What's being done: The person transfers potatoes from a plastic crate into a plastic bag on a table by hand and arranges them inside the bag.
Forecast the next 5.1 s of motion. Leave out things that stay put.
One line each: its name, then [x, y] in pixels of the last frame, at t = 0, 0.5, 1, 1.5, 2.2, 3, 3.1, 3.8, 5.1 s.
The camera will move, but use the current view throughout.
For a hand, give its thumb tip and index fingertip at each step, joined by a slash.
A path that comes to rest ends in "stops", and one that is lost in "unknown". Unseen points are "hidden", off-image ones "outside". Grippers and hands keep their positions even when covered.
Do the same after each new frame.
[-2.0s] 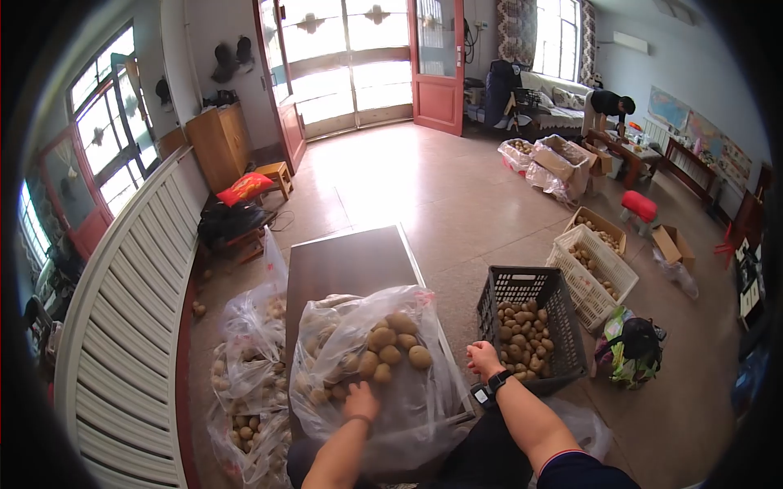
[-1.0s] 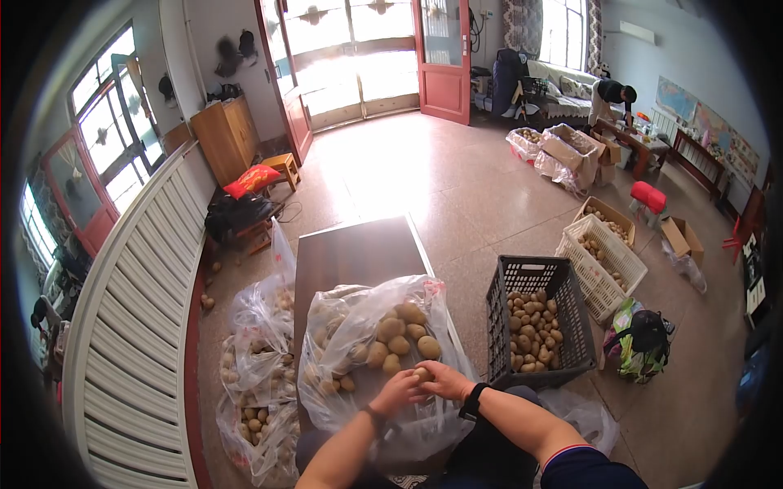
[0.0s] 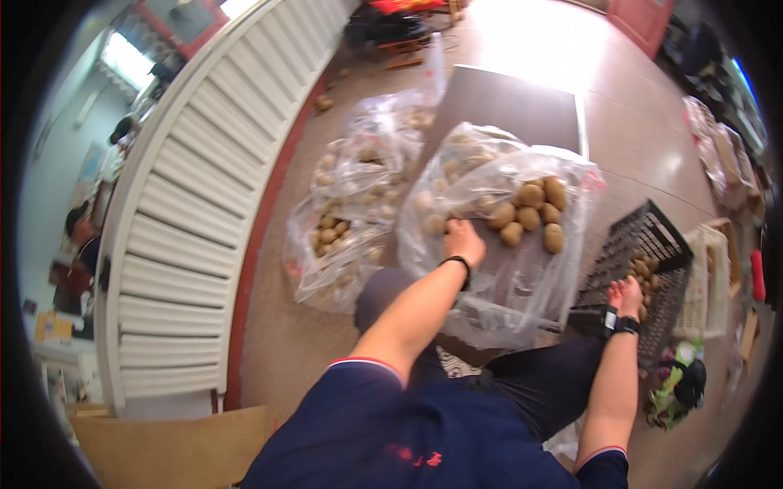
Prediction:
small potato: [450, 226] [454, 233] [495, 245] [561, 263] [630, 288] hidden hidden hidden hidden
small round potato: [511, 233] [511, 233] [511, 233] [511, 233] [511, 233] [515, 231] [514, 230] [517, 258] [628, 288]
left hand: [470, 236]/[466, 227] [470, 244]/[464, 234] [499, 250]/[494, 240] [548, 264]/[550, 261] unknown
right hand: [629, 275]/[621, 279] [608, 262]/[606, 262] [568, 264]/[573, 255] [554, 263]/[552, 262] [640, 279]/[629, 281] [611, 256]/[604, 257] [608, 254]/[601, 255] [577, 254]/[574, 252] [639, 281]/[629, 287]

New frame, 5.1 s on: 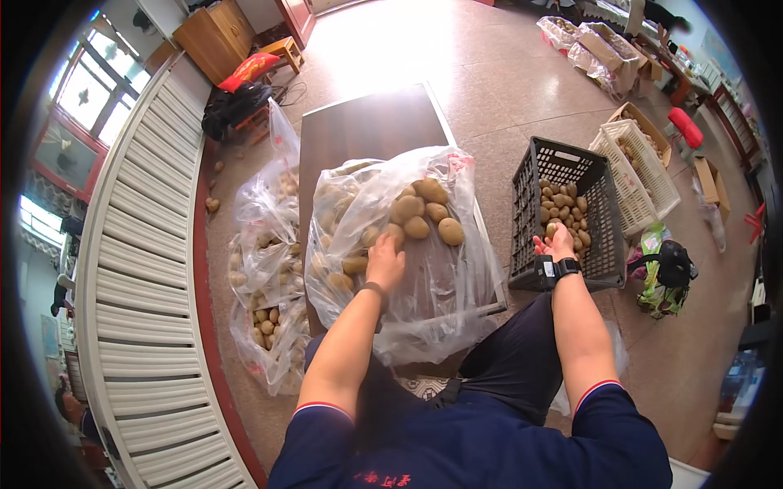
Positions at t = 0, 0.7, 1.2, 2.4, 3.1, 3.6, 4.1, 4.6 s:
large oval potato: [393, 236] [398, 258] [432, 263] [550, 229] [558, 243] hidden hidden hidden
elongated potato: [355, 264] [355, 264] [355, 264] [355, 264] [355, 264] [361, 256] [388, 268] [437, 260]
left hand: [401, 254]/[394, 235] [412, 275]/[408, 257] [431, 256]/[435, 254] [412, 260]/[414, 257] [382, 261]/[379, 259] [366, 263]/[352, 249] [393, 274]/[381, 266] [430, 261]/[433, 260]
right hand: [556, 219]/[551, 229] [512, 213]/[509, 217] [441, 275]/[445, 258] [560, 218]/[545, 226] [556, 236]/[556, 234] [545, 225]/[540, 229] [517, 223]/[517, 223] [438, 276]/[443, 252]

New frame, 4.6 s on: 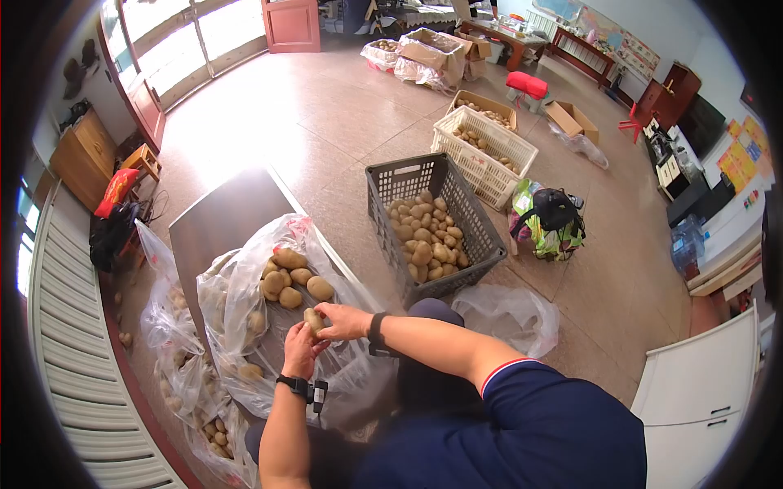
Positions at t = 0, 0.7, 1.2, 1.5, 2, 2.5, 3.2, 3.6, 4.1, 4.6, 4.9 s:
elongated potato: [313, 319] [374, 256] hidden hidden hidden hidden hidden hidden hidden hidden hidden
oval potato: [250, 372] [250, 372] [258, 365] [263, 360] [272, 353] [308, 328] [398, 254] [421, 249] hidden hidden hidden
small round potato: hidden hidden hidden hidden hidden hidden hidden hidden [257, 322] [273, 344] [300, 340]
left hand: [307, 322]/[312, 320] [279, 340]/[280, 337] [254, 360]/[253, 360] [254, 369]/[249, 364] [284, 354]/[272, 349] [314, 331]/[321, 324] [284, 339]/[283, 338] [262, 342]/[254, 336] [241, 333]/[233, 328] [278, 350]/[262, 338] [309, 349]/[293, 340]
right hand: [319, 333]/[316, 310] [370, 239]/[370, 253] [395, 238]/[393, 249] [384, 246]/[386, 250] [350, 272]/[355, 261] [316, 345]/[308, 321] [392, 244]/[395, 248] [418, 241]/[422, 245] [375, 252]/[378, 254] [369, 259]/[380, 250] [352, 274]/[356, 264]

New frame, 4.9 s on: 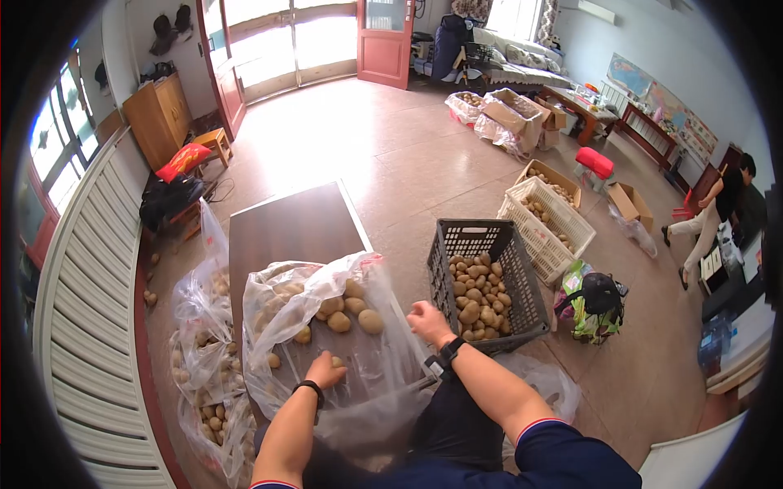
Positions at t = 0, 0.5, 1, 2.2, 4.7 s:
small round potato: [336, 362] [364, 354] [444, 305] hidden hidden
small yellowish potato: [302, 334] [302, 334] [302, 334] [312, 350] hidden
left hand: [344, 373]/[329, 360] [367, 354]/[373, 352] [338, 352]/[336, 344] [330, 368]/[324, 354] unknown
right hand: [408, 316]/[412, 307] [360, 370]/[360, 349] [441, 296]/[440, 299] [419, 306]/[420, 305] [455, 292]/[448, 300]

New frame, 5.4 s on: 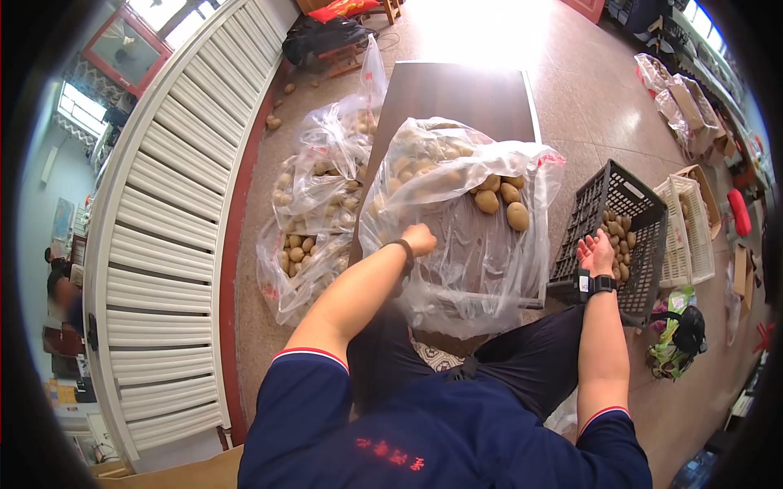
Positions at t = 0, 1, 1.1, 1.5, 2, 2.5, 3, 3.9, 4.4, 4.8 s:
pale oval potato: hidden hidden [396, 225] [427, 243] [437, 249] [496, 256] [589, 225] hidden hidden hidden
left hand: [431, 241]/[424, 241] [405, 194]/[402, 188] [410, 202]/[409, 190] [432, 234]/[421, 207] [446, 245]/[428, 220] [497, 243]/[498, 243] [489, 244]/[489, 246] [461, 407]/[479, 393] [467, 405]/[475, 395] [470, 404]/[473, 393]
right hand: [600, 229]/[594, 235] [585, 217]/[580, 221] [582, 215]/[576, 220] [584, 220]/[578, 223] [550, 228]/[556, 224] [488, 269]/[495, 238] [595, 220]/[584, 227] [489, 406]/[490, 404] [477, 409]/[486, 393] [479, 404]/[482, 393]

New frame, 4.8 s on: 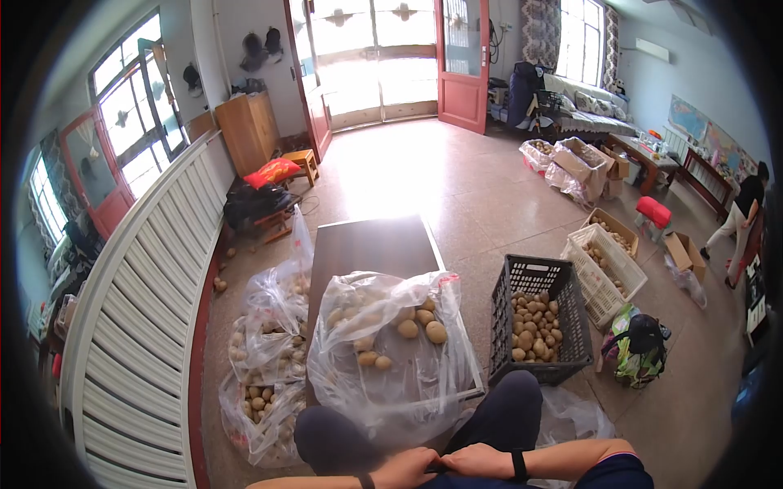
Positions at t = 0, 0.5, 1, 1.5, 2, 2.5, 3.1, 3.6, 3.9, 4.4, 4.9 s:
left hand: [437, 472]/[437, 464] [428, 479]/[436, 477] [414, 477]/[428, 473] [411, 478]/[421, 480] [417, 464]/[426, 466] [417, 468]/[427, 472] [416, 472]/[422, 473] [415, 469]/[419, 475] [419, 474]/[420, 480] [417, 474]/[423, 478] [408, 469]/[420, 464]
right hand: [448, 473]/[448, 465] [445, 475]/[433, 466] [447, 473]/[433, 461] [444, 477]/[432, 468] [441, 475]/[435, 468] [439, 470]/[429, 466] [429, 477]/[426, 464] [429, 481]/[426, 468] [429, 481]/[425, 464] [428, 480]/[416, 464] [428, 472]/[420, 457]

